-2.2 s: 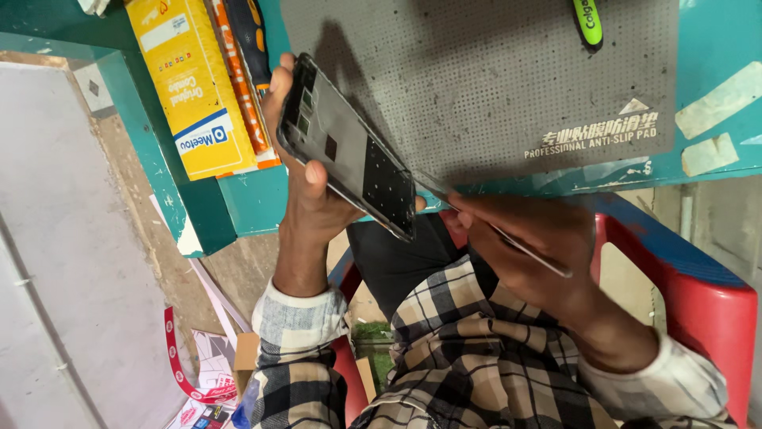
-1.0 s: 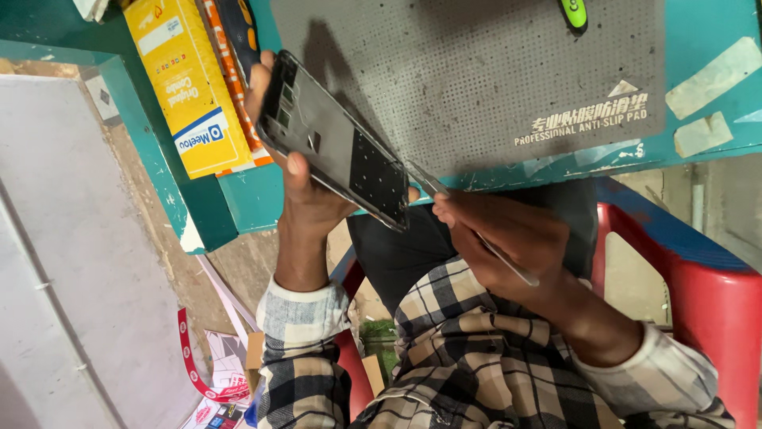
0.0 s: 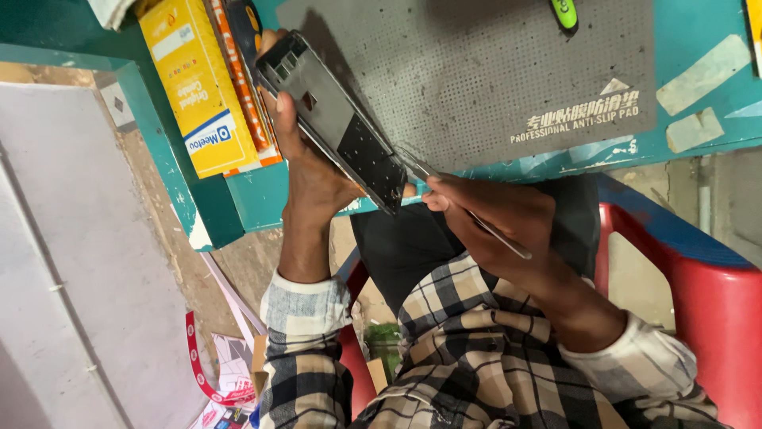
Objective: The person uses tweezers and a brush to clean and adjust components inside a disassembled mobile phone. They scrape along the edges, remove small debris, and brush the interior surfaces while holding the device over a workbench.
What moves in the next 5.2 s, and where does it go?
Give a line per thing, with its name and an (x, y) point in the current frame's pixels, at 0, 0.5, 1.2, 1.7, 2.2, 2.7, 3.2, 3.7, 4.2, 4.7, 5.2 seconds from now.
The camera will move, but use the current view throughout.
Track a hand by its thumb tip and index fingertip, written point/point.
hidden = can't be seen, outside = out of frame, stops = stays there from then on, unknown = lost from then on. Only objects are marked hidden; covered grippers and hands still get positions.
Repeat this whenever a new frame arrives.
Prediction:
black and gray phone frame: (333, 123) (343, 115) (353, 92) stops
metal tweezers: (466, 209) (489, 219) (478, 213) (462, 214) (458, 217) (463, 221) (463, 222) (450, 211) (448, 205) (435, 182) (440, 190)
left hand: (409, 185)/(280, 99) (415, 190)/(286, 64) (418, 190)/(299, 31) (417, 186)/(295, 26) (417, 186)/(295, 23) (411, 194)/(291, 25) (415, 190)/(292, 27) (415, 194)/(293, 29) (417, 194)/(295, 32) stops
right hand: (443, 199)/(439, 178) (459, 204)/(457, 179) (450, 203)/(451, 184) (441, 201)/(436, 176) (437, 203)/(434, 179) (444, 210)/(438, 183) (443, 210)/(437, 188) (433, 201)/(429, 175) (432, 194)/(429, 167) (416, 166)/(414, 143) (418, 172)/(408, 143)

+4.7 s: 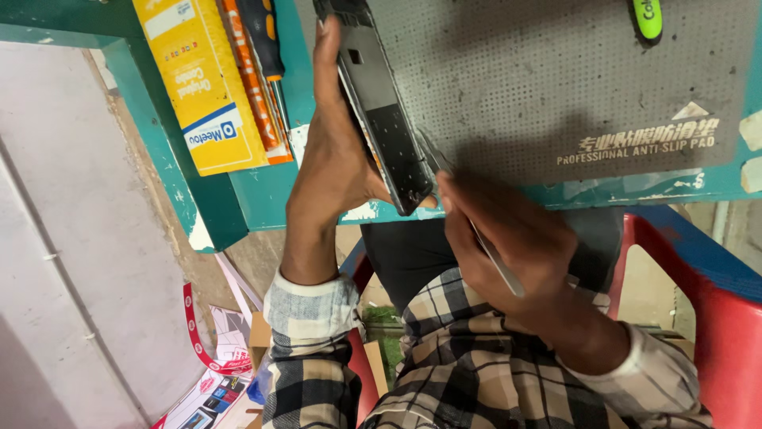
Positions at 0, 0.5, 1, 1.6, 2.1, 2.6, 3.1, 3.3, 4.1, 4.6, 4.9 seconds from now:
black and gray phone frame: (376, 105) (378, 107) (379, 111) (377, 111) (382, 113) (381, 109) (378, 113) (377, 113) (366, 119) (367, 117) (364, 124)
metal tweezers: (469, 219) (475, 231) (472, 227) (474, 210) (471, 195) (467, 179) (467, 187) (446, 120) (478, 233) (499, 228) (518, 261)
left hand: (438, 212)/(322, 36) (436, 205)/(326, 41) (435, 214)/(328, 43) (437, 214)/(325, 41) (440, 203)/(328, 39) (441, 192)/(332, 43) (439, 213)/(329, 38) (438, 215)/(323, 35) (424, 186)/(310, 52) (424, 202)/(304, 59) (424, 203)/(308, 60)
right hand: (448, 198)/(449, 175) (451, 205)/(444, 178) (443, 195)/(439, 174) (442, 181)/(433, 157) (441, 166)/(427, 134) (438, 167)/(428, 129) (437, 169)/(426, 144) (418, 115)/(405, 86) (456, 217)/(457, 189) (527, 291)/(511, 233) (530, 302)/(509, 254)

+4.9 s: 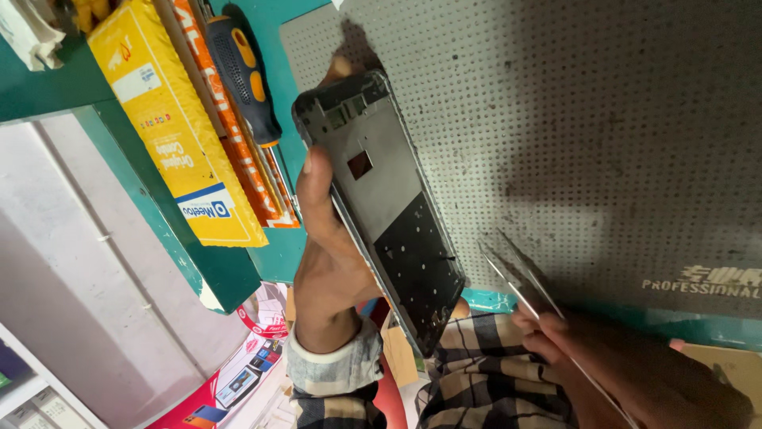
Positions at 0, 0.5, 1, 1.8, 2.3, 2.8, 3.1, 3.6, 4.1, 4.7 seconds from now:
metal tweezers: (560, 336) (525, 333) (528, 331) (527, 331) (529, 330) (522, 353) (509, 350) (519, 368) (497, 380) (482, 307)
left hand: (453, 280)/(313, 158) (452, 277)/(315, 166) (446, 275)/(303, 169) (454, 270)/(323, 166) (451, 269)/(327, 166) (456, 289)/(297, 147) (459, 274)/(310, 159) (457, 280)/(322, 153) (455, 294)/(322, 148) (454, 296)/(324, 139)
right hand: (567, 384)/(549, 330) (536, 381)/(534, 332) (545, 372)/(533, 325) (541, 377)/(527, 326) (538, 377)/(518, 314) (500, 326)/(493, 298) (487, 315)/(484, 293) (485, 327)/(481, 302) (462, 331)/(451, 311) (440, 275)/(440, 249)

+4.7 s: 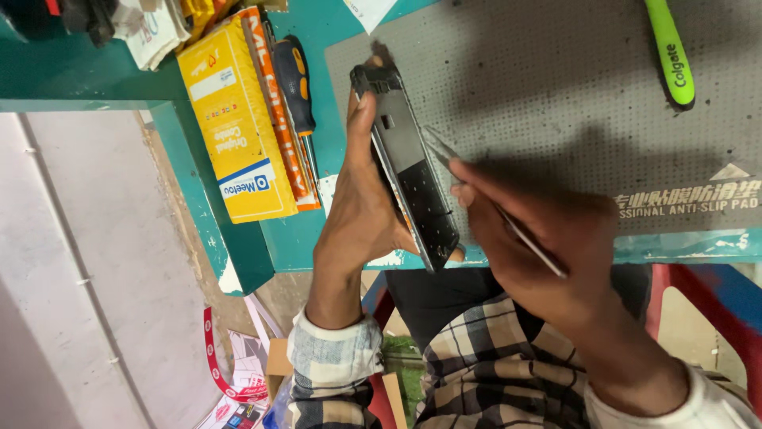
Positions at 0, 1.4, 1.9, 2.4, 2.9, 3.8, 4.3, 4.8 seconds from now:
metal tweezers: (494, 205) (492, 98) (498, 100) (452, 25) (460, 8) (441, 28) (438, 22) (436, 15)
left hand: (460, 254)/(361, 100) (461, 262)/(347, 98) (456, 262)/(345, 97) (459, 267)/(364, 99) (459, 264)/(356, 104) (460, 267)/(355, 105) (460, 267)/(356, 101) (463, 266)/(357, 98)
right hand: (460, 185)/(461, 158) (464, 86)/(444, 62) (452, 97)/(453, 62) (383, 55)/(401, 31) (428, 54)/(441, 44) (406, 60)/(437, 36) (410, 65)/(431, 30) (396, 58)/(423, 26)

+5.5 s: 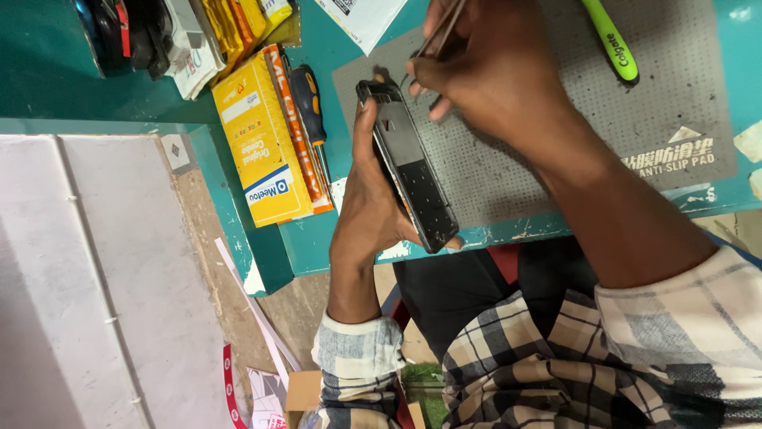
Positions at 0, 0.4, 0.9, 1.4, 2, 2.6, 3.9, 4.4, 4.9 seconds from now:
black and gray phone frame: (407, 166) (410, 163) (407, 164) (407, 164) (423, 169) (426, 145) (404, 80) (403, 78) (406, 69)
metal tweezers: (437, 38) (446, 35) (447, 37) (449, 30) (470, 49) outside outside outside outside
left hand: (458, 253)/(363, 108) (462, 250)/(362, 112) (457, 248)/(361, 110) (459, 249)/(359, 107) (456, 250)/(384, 112) (464, 226)/(390, 68) (467, 186)/outside (466, 183)/outside (471, 180)/outside
right hand: (414, 62)/(430, 33) (411, 57)/(435, 37) (408, 62)/(431, 46) (412, 62)/(431, 38) (421, 83)/(446, 68) (413, 52)/(431, 15) outside outside outside

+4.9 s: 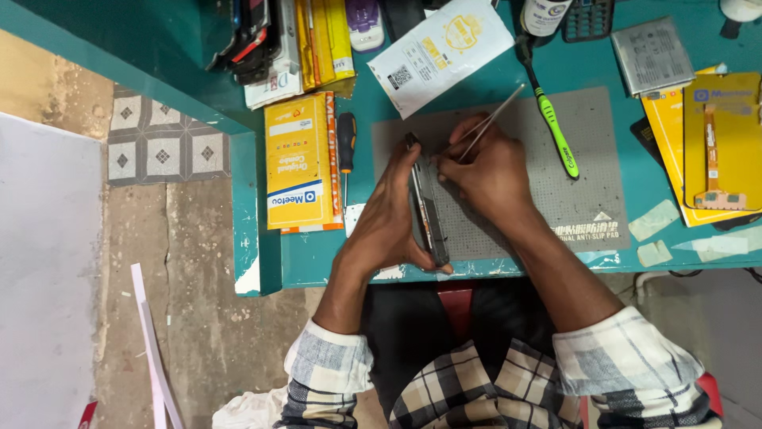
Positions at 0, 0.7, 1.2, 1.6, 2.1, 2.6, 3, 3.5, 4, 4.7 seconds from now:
metal tweezers: (481, 126) (476, 127) (459, 140) (462, 145) (472, 202) (470, 221) (473, 226) (475, 228) (482, 237) (506, 237)
left hand: (446, 275)/(411, 147) (449, 274)/(407, 147) (452, 273)/(413, 148) (448, 264)/(409, 142) (446, 274)/(412, 145) (445, 277)/(415, 150) (445, 281)/(416, 154) (448, 282)/(417, 158) stops
right hand: (439, 160)/(456, 143) (437, 159)/(455, 141) (435, 171)/(445, 153) (437, 172)/(447, 151) (449, 212)/(464, 195) (453, 228)/(467, 211) (452, 235)/(467, 221) (454, 235)/(469, 218) (457, 241)/(471, 230) (462, 251)/(477, 241)

